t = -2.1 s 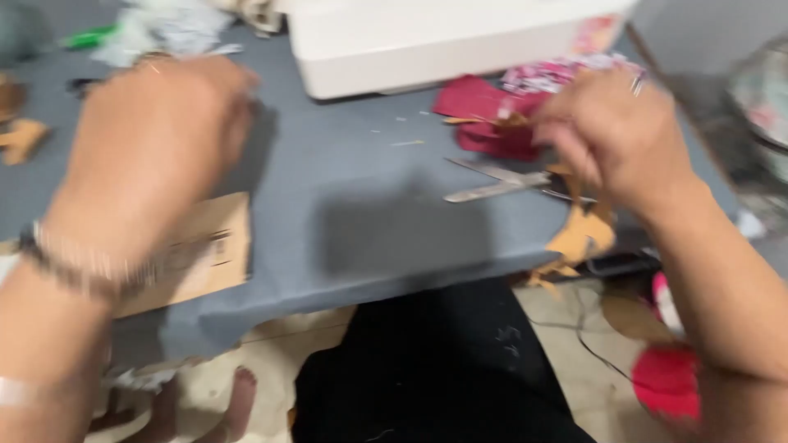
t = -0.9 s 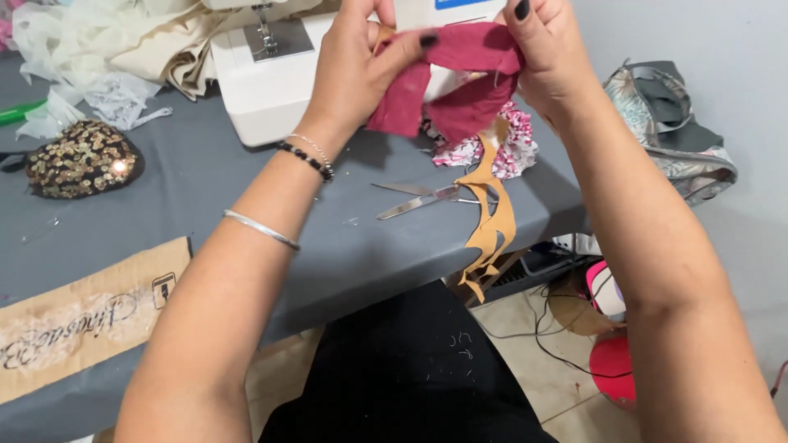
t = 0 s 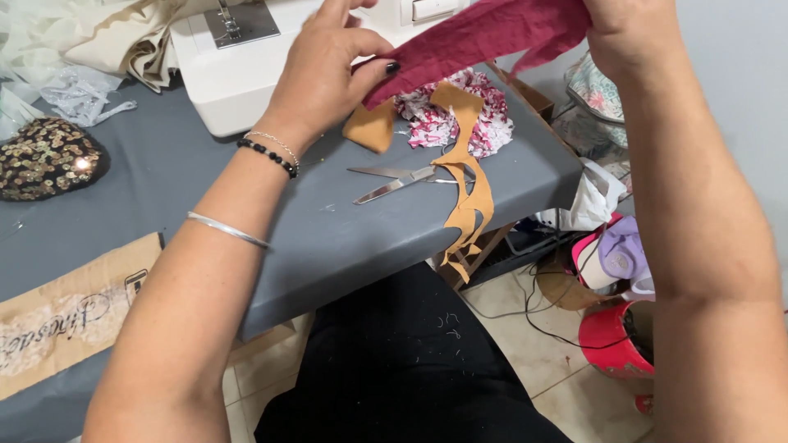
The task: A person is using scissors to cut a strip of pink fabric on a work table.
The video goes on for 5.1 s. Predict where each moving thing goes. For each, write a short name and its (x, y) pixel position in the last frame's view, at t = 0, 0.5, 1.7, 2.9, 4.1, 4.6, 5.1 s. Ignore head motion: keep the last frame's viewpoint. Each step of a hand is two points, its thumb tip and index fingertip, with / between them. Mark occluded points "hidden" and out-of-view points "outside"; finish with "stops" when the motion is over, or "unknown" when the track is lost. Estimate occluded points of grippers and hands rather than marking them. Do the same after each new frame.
pink fabric strip: (480, 37) (458, 118) (226, 195) (260, 206) (245, 199) (285, 228) (340, 244)
metal scissors: (415, 177) (415, 177) (415, 177) (415, 177) (435, 166) (531, 169) (559, 247)
long tan scrap with cut-out holes: (467, 185) (467, 185) (461, 211) hidden (451, 141) stops
left hand: (386, 61)/(393, 59) (400, 183)/(424, 144) (255, 222)/(173, 157) (269, 228)/(236, 173) (266, 223)/(258, 210) (337, 256)/(305, 210) (418, 297)/(410, 252)
right hand: (548, 21)/(553, 22) (502, 32)/(562, 62) (463, 193)/(441, 168) unknown

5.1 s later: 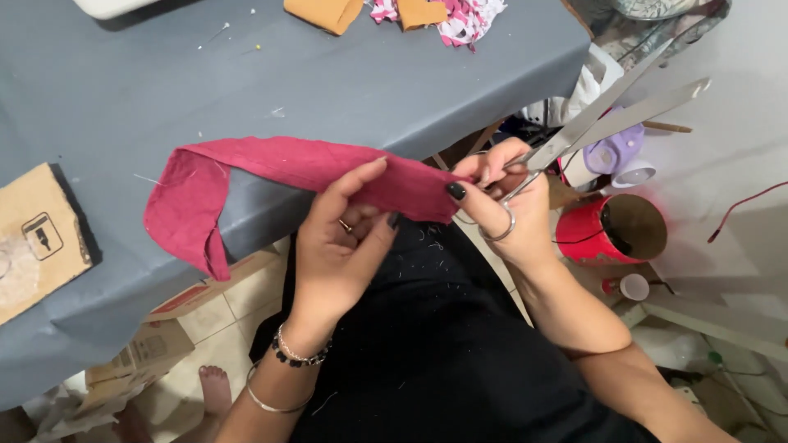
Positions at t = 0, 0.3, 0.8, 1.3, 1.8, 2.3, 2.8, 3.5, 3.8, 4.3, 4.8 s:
pink fabric strip: (289, 162) (322, 191) (462, 190) (400, 130) (393, 149) (357, 110) (330, 128) (334, 138) (336, 142) (294, 141) (294, 133)
metal scissors: (560, 145) (579, 158) (626, 39) (556, 167) (586, 158) (603, 148) (560, 123) (563, 155) (564, 162) (477, 244) (467, 230)
left hand: (393, 219)/(379, 166) (339, 215)/(380, 211) (445, 284)/(467, 254) (436, 220)/(404, 139) (412, 201)/(363, 130) (341, 138)/(239, 46) (363, 248)/(380, 222) (442, 198)/(453, 162) (454, 206)/(458, 160) (427, 194)/(403, 139) (426, 202)/(416, 152)
right hand: (456, 187)/(490, 180) (507, 219)/(533, 201) (532, 63)/(557, 58) (474, 222)/(499, 198) (494, 191)/(525, 179) (497, 182)/(527, 169) (470, 158)/(495, 147) (481, 181)/(507, 166) (486, 186)/(510, 174) (482, 285)/(456, 248) (475, 300)/(450, 263)

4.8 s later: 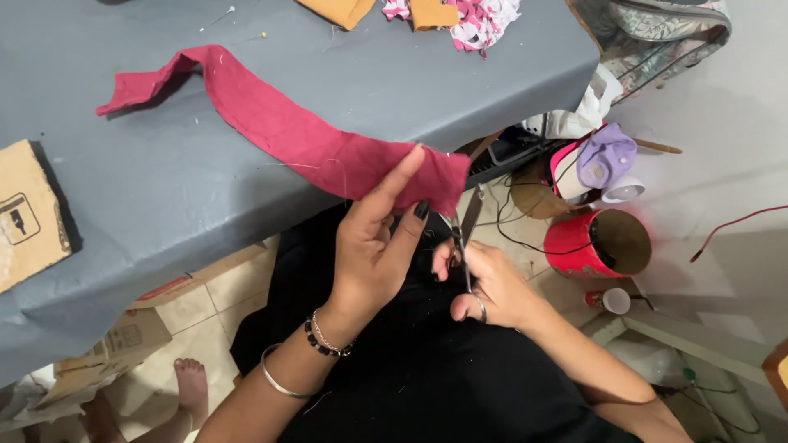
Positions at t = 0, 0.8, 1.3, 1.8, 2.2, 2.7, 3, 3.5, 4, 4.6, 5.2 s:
pink fabric strip: (289, 129) (318, 151) (335, 154) (347, 156) stops
metal scissors: (461, 240) (496, 252) (468, 266) (470, 268) (471, 274) (468, 272) (471, 272) (470, 270) (471, 269) (468, 263) (462, 259)
left hand: (421, 209)/(414, 157) (398, 236)/(393, 181) (406, 253)/(398, 183) (418, 253)/(401, 184) (413, 254)/(400, 175) (412, 249)/(389, 165) (411, 252)/(391, 165) (410, 250)/(385, 163) (415, 259)/(392, 167) (420, 265)/(394, 170) (423, 273)/(400, 174)
right hand: (465, 312)/(440, 271) (495, 316)/(483, 279) (485, 340)/(476, 297) (480, 330)/(472, 294) (481, 335)/(469, 295) (481, 335)/(475, 297) (483, 335)/(475, 297) (482, 332)/(485, 304) (491, 335)/(492, 307) (485, 332)/(491, 307) (480, 330)/(484, 306)

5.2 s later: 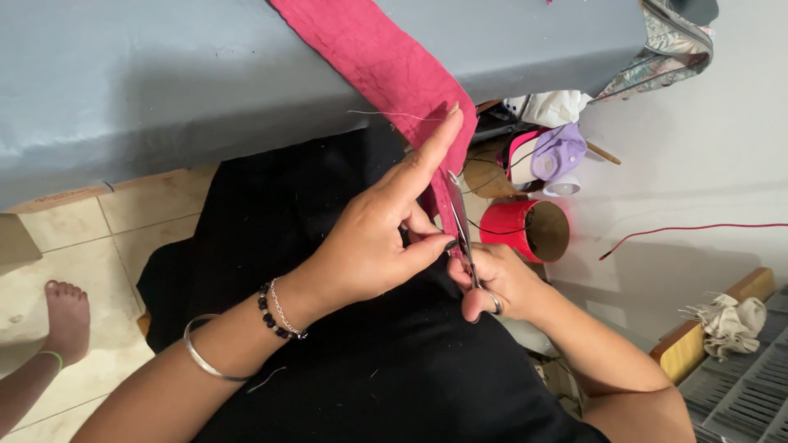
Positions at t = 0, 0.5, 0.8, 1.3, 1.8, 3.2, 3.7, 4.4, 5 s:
pink fabric strip: (396, 76) (373, 77) (377, 78) (378, 76) (382, 78) (385, 69) (386, 63) (392, 63) (400, 66)
left hand: (441, 244)/(456, 122) (439, 212)/(437, 107) (424, 208)/(435, 111) (422, 211)/(440, 106) (425, 221)/(452, 124) (424, 224)/(454, 117) (420, 201)/(424, 92) (416, 211)/(447, 106) (420, 219)/(458, 118)
right hand: (474, 311)/(470, 284) (465, 312)/(475, 283) (468, 312)/(471, 281) (463, 312)/(474, 282) (465, 309)/(470, 278) (469, 307)/(462, 275) (460, 308)/(470, 278) stops

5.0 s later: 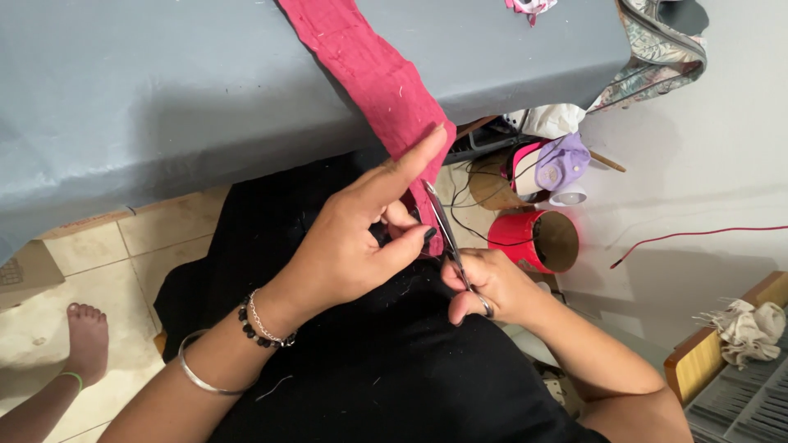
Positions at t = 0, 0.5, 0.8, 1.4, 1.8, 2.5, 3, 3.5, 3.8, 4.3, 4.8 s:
pink fabric strip: (388, 92) (383, 96) (385, 96) (385, 98) (384, 102) (388, 110) (395, 112) (402, 106) (399, 104) (405, 119) (416, 132)
left hand: (413, 231)/(443, 136) (411, 215)/(420, 119) (416, 219)/(427, 123) (419, 231)/(438, 138) (410, 204)/(414, 113) (407, 219)/(420, 122) (416, 229)/(441, 136) (409, 203)/(419, 104) (408, 195)/(415, 104) (400, 209)/(422, 115) (405, 223)/(442, 132)
right hand: (454, 316)/(464, 289) (456, 316)/(460, 285) (456, 317)/(460, 285) (447, 314)/(458, 285) (450, 313)/(458, 286) (448, 316)/(456, 287) (446, 313)/(456, 286) (450, 313)/(457, 286) (447, 310)/(456, 282) (446, 315)/(450, 282) (448, 317)/(444, 282)

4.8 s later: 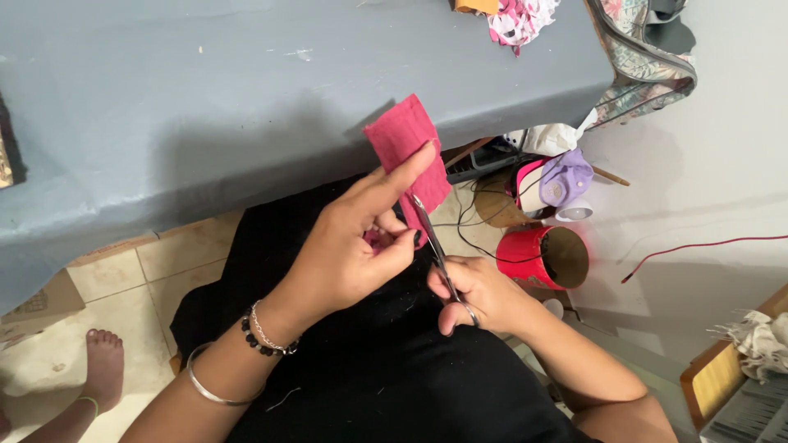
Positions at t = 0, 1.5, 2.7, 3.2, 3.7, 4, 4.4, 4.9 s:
pink fabric strip: (410, 154) (414, 173) (422, 179) (423, 182) (418, 182) (408, 188) (419, 200) (408, 192)
metal scissors: (436, 250) (431, 243) (424, 233) (421, 224) (416, 217) (407, 228) (409, 230) (401, 224)
left hand: (403, 238)/(433, 154) (391, 197)/(390, 188) (400, 194)/(405, 215) (400, 198)/(408, 222) (398, 200)/(405, 221) (395, 197)/(394, 200) (383, 194)/(395, 199) (372, 191)/(380, 199)
right hand: (449, 328)/(446, 296) (424, 315)/(440, 287) (429, 329)/(422, 284) (423, 319)/(421, 281) (411, 311)/(417, 277) (405, 319)/(411, 276) (419, 329)/(402, 275) (407, 326)/(396, 279)

